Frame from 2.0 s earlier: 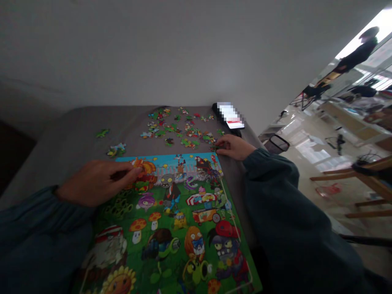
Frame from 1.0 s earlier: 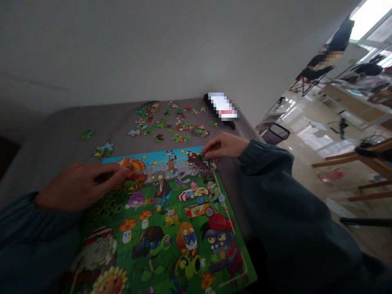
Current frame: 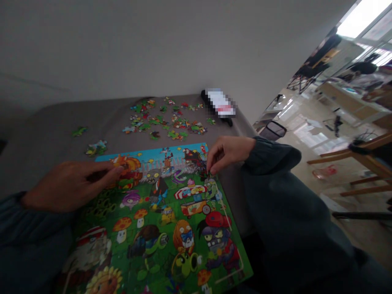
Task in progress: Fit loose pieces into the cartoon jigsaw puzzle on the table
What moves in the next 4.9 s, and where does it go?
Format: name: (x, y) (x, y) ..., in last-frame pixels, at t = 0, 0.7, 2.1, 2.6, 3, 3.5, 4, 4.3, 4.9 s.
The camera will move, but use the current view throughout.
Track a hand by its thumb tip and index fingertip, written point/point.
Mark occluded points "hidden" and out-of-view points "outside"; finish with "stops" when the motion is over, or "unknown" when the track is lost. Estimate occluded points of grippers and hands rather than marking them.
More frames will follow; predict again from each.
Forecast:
beige patterned jigsaw piece: hidden hidden hidden hidden hidden (175, 124) (167, 124) (133, 175) (139, 186)
left hand: (120, 173)/(120, 172) (119, 173)/(119, 171) (124, 172)/(121, 172) (125, 174)/(120, 177) (125, 173)/(121, 175) (122, 173)/(118, 184) (121, 174)/(117, 184) (128, 182)/(135, 175) (139, 195)/(147, 183)
right hand: (212, 174)/(207, 173) (209, 183)/(211, 174) (211, 188)/(207, 173) (208, 180)/(206, 167) (204, 169)/(208, 163) (174, 129)/(174, 125) (169, 129)/(173, 130) (142, 173)/(135, 171) (149, 188)/(144, 187)

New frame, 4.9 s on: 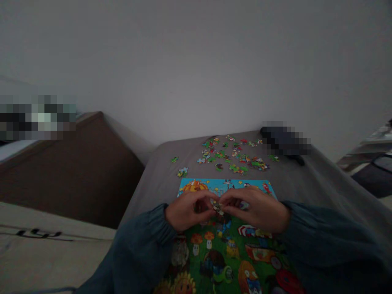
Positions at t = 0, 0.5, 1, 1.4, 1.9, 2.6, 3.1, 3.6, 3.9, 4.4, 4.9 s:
beige patterned jigsaw piece: (217, 206) (183, 200) (159, 231) (184, 247) (187, 250) (181, 261) (181, 257) hidden hidden hidden hidden
green and black jigsaw piece: (181, 174) (181, 174) (181, 174) (181, 174) (181, 174) (181, 174) (181, 174) (183, 171) (183, 166) (220, 203) (228, 194)
pale blue-gray jigsaw piece: (184, 171) (184, 171) (184, 171) (184, 171) (184, 171) (184, 171) (184, 171) (186, 170) (185, 167) (215, 202) (197, 175)
left hand: (215, 213)/(219, 205) (181, 201)/(181, 199) (157, 229)/(152, 228) (180, 244)/(178, 243) (185, 243)/(186, 238) (177, 261)/(174, 259) (181, 242)/(176, 243) (186, 174)/(184, 168) (185, 170)/(181, 170) (227, 212)/(215, 215) (193, 175)/(194, 174)
right hand: (225, 210)/(220, 208) (240, 188)/(236, 189) (239, 189)/(235, 190) (238, 190)/(234, 190) (239, 191)/(234, 190) (239, 191)/(234, 190) (239, 190)/(233, 189) (238, 190)/(232, 189) (239, 189)/(233, 188) (221, 209)/(217, 205) (229, 193)/(220, 180)

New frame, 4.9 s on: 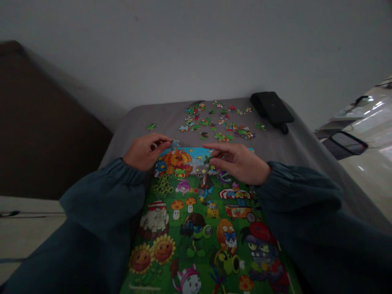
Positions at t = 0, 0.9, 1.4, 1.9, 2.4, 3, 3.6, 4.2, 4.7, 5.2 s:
green and black jigsaw piece: (209, 162) (223, 238) (215, 253) (214, 251) (215, 254) (216, 249) hidden hidden hidden hidden
pale blue-gray jigsaw piece: (175, 145) (180, 149) (181, 151) (181, 152) (181, 152) (206, 171) (206, 172) (202, 163) (199, 168) (198, 166)
left hand: (171, 144)/(172, 144) (175, 150)/(177, 147) (176, 151)/(178, 148) (177, 151)/(179, 149) (178, 153)/(179, 150) (202, 178)/(198, 176) (196, 166)/(197, 171) (192, 166)/(192, 162) (195, 173)/(198, 167) (195, 170)/(196, 167)
right hand: (211, 161)/(201, 148) (226, 234)/(221, 239) (219, 253)/(212, 256) (216, 252)/(211, 246) (213, 259)/(215, 243) (209, 173)/(207, 165) (212, 172)/(200, 167) (214, 164)/(207, 163) (205, 167)/(199, 167) (202, 166)/(198, 165)

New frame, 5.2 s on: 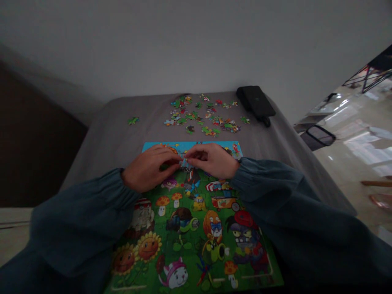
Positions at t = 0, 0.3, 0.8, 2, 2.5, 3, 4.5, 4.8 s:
pale blue-gray jigsaw piece: (184, 162) (188, 160) (194, 147) (188, 159) (191, 158) (192, 156) hidden hidden
dark green and brown jigsaw piece: (190, 129) (190, 129) (190, 129) (190, 129) (190, 129) (190, 129) (183, 202) (184, 205)
left hand: (180, 166)/(182, 163) (181, 165)/(182, 162) (176, 158)/(178, 156) (179, 166)/(187, 160) (182, 171)/(190, 162) (182, 171)/(190, 160) stops
right hand: (188, 162)/(184, 161) (189, 162)/(182, 155) (194, 145)/(191, 142) (195, 160)/(191, 160) (199, 160)/(195, 160) (200, 151)/(195, 147) (191, 199)/(176, 202) (190, 198)/(181, 206)

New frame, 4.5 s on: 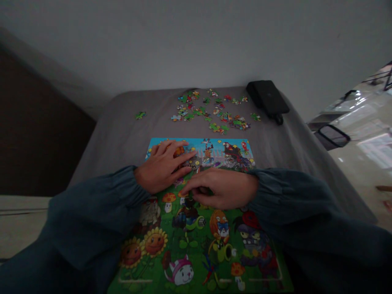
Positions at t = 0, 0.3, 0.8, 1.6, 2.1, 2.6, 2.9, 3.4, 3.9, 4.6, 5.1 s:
dark green and brown jigsaw piece: (190, 199) (191, 203) (186, 206) (189, 212) (188, 211) hidden hidden hidden hidden hidden hidden
right hand: (198, 197)/(182, 198) (197, 195)/(187, 203) (188, 202)/(178, 202) (194, 216)/(184, 213) (199, 212)/(170, 198) (199, 211)/(171, 197) (199, 209)/(172, 198) (205, 210)/(179, 194) (209, 206)/(182, 194) (211, 204)/(185, 187) (211, 203)/(186, 189)

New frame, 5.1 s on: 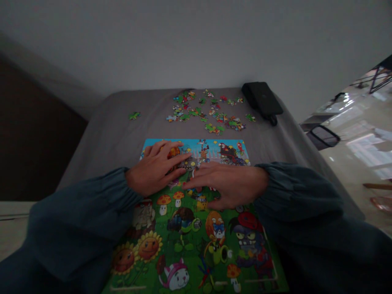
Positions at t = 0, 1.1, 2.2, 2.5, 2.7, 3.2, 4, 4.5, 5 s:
light blue jigsaw piece: (171, 118) (171, 118) (172, 117) (165, 126) (171, 140) (178, 146) (180, 153) (180, 151) hidden
left hand: (184, 170)/(191, 156) (180, 166)/(188, 153) (173, 121)/(170, 118) (165, 131)/(164, 125) (168, 142)/(171, 139) (179, 145)/(181, 143) (177, 158)/(181, 156) stops
right hand: (207, 205)/(181, 191) (228, 125)/(226, 116) (226, 134)/(221, 127) (226, 134)/(221, 128) (226, 134)/(221, 128) (227, 135)/(221, 128) (227, 136)/(221, 127) (227, 134)/(222, 127) (220, 136)/(213, 130)

